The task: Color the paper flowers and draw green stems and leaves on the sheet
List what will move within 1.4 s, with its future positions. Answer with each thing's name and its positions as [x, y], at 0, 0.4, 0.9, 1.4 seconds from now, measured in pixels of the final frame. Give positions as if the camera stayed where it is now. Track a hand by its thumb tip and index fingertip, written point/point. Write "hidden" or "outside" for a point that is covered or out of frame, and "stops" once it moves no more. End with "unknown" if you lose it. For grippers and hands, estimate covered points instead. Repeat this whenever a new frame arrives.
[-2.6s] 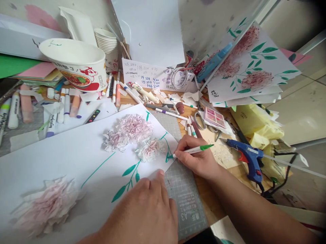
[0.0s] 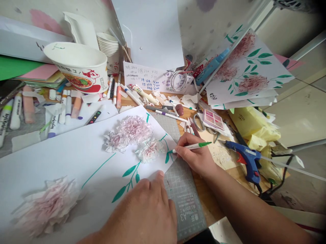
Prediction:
white marker with green ends: [191, 147] [192, 151] [201, 152] [188, 133]
left hand: [167, 207]/[161, 204] [170, 209]/[163, 202] [163, 215]/[154, 203] [161, 206]/[157, 202]
right hand: [176, 146]/[180, 153] [175, 152]/[180, 156] [184, 151]/[191, 154] [176, 136]/[180, 137]

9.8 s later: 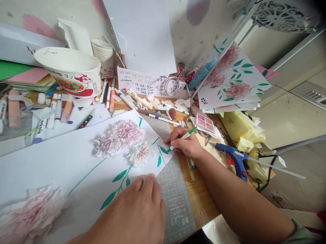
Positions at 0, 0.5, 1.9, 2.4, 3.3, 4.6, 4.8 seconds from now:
white marker with green ends: [182, 138] [186, 147] [185, 147] [186, 147] [184, 147] [185, 146] [187, 147]
left hand: [158, 210]/[153, 206] [152, 217]/[153, 203] [155, 219]/[159, 199] [156, 216]/[159, 195] [162, 214]/[159, 199] [160, 213]/[161, 193] [162, 212]/[161, 195]
right hand: [171, 141]/[177, 144] [171, 149]/[178, 152] stops

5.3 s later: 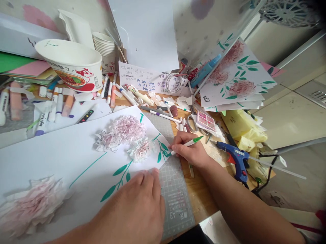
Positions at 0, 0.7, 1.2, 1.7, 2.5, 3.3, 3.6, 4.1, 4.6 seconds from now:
white marker with green ends: [186, 145] [187, 145] [187, 145] [187, 144] [186, 143] [186, 144] [186, 143] [186, 143] [239, 134]
right hand: [171, 146]/[179, 151] [173, 147]/[180, 151] [173, 147]/[181, 151] [173, 145]/[180, 149] [172, 144]/[179, 149] [173, 145]/[179, 150] [172, 145]/[179, 150] [172, 146]/[179, 150] [227, 126]/[220, 119]

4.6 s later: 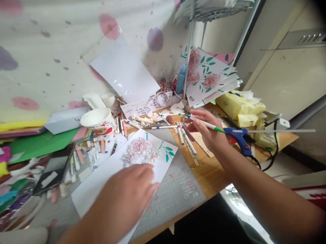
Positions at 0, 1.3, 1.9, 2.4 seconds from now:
white marker with green ends: [205, 123] [189, 166] [171, 152] [169, 157]
white sheet with paper flowers and green stems: [125, 178] [154, 178] [158, 178] [159, 179]
left hand: [146, 184]/[148, 182] [131, 208]/[128, 204] [142, 198]/[140, 198] [143, 197]/[142, 201]
right hand: [192, 122]/[191, 118] [180, 167]/[176, 162] [160, 159]/[164, 159] [166, 161]/[169, 160]

